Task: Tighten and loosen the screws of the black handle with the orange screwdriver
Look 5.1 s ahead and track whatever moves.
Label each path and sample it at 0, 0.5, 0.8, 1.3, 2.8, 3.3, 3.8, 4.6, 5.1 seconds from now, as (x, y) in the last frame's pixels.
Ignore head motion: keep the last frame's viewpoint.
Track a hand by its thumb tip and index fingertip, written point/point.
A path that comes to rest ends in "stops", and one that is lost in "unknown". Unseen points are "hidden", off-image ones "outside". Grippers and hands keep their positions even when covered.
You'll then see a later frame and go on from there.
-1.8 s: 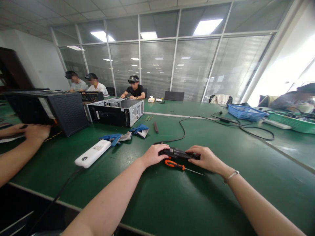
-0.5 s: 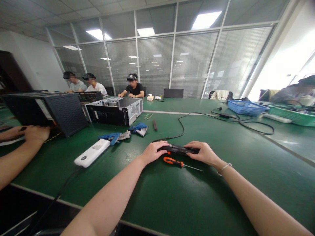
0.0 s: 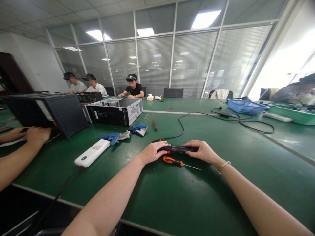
orange-handled screwdriver: (181, 163) (181, 163) (181, 163) (181, 163) (185, 152) (185, 150) (181, 145) (180, 142) (183, 142)
black corded electric screwdriver: (185, 150) (185, 150) (185, 150) (184, 153) (191, 156) (191, 156) (191, 155) (188, 156) (189, 157)
black handle cover: (178, 148) (178, 148) (178, 149) (177, 151) (181, 154) (181, 154) (183, 153) (180, 154) (181, 155)
left hand: (167, 153)/(170, 145) (165, 153)/(170, 146) (166, 153)/(170, 146) (167, 156)/(168, 148) (174, 159)/(175, 149) (174, 160)/(175, 149) (174, 161)/(175, 149) (172, 162)/(174, 150) (172, 164)/(173, 153)
right hand: (188, 153)/(184, 147) (188, 153)/(184, 149) (186, 156)/(183, 148) (184, 159)/(182, 151) (187, 156)/(188, 144) (187, 155)/(189, 141) (186, 149)/(182, 135) (183, 145)/(183, 130) (184, 145)/(184, 130)

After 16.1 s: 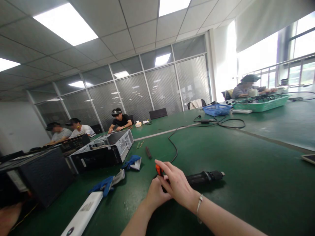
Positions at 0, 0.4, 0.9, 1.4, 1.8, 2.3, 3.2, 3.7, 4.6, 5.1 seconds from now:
orange-handled screwdriver: (160, 173) (161, 174) (161, 178) (160, 178) (161, 177) (161, 176) (162, 180) (162, 180) (162, 177) (162, 174)
right hand: (162, 176)/(155, 161) (163, 178)/(156, 164) (161, 181)/(154, 169) (162, 181)/(153, 169) (163, 180)/(154, 167) (163, 181)/(154, 168) (162, 184)/(155, 170) (162, 183)/(155, 171) (163, 179)/(155, 168) (164, 178)/(156, 164)

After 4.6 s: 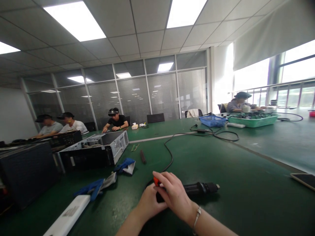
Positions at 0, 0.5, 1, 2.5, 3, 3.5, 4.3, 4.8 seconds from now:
orange-handled screwdriver: (157, 184) (157, 181) (157, 180) (162, 193) (187, 227) stops
black corded electric screwdriver: (187, 190) (186, 190) (186, 191) (187, 192) (181, 195) (184, 194) (255, 168) (268, 169)
black handle cover: (185, 189) (185, 189) (185, 190) hidden (176, 191) (178, 192) (249, 161) (257, 161)
left hand: (168, 202)/(169, 191) (168, 202)/(169, 192) (168, 201)/(168, 193) (170, 205)/(169, 192) (171, 210)/(169, 188) (170, 210)/(168, 186) (168, 201)/(169, 194) (168, 203)/(169, 195)
right hand: (159, 187)/(152, 173) (160, 185)/(154, 170) (160, 185)/(154, 168) (162, 204)/(155, 184) (183, 210)/(178, 201) (190, 198)/(183, 186) (253, 165)/(259, 170) (261, 165)/(267, 170)

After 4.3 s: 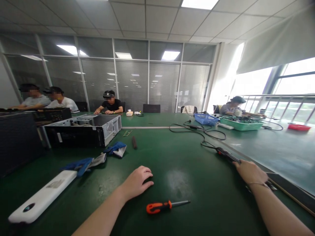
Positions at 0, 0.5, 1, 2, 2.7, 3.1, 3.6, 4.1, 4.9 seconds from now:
black corded electric screwdriver: (238, 163) (248, 165) (252, 168) (252, 168) (252, 168) (252, 168) (252, 168) (242, 165) (169, 166)
black handle cover: (231, 157) (237, 158) (237, 154) (217, 158) (177, 165) (164, 180) (165, 182) (166, 183) (167, 185)
left hand: (154, 184)/(156, 178) (154, 185)/(156, 178) (154, 184)/(156, 178) (153, 184)/(155, 178) (153, 183)/(154, 164) (154, 190)/(154, 176) (153, 192)/(154, 179) (154, 193)/(153, 180) (156, 196)/(156, 180)
right hand: (233, 161)/(237, 166) (240, 162)/(243, 167) (240, 157)/(243, 159) (223, 165)/(225, 167) (190, 170)/(184, 162) (179, 184)/(171, 173) (205, 161)/(205, 154) (237, 165)/(238, 166) (170, 171)/(165, 155)

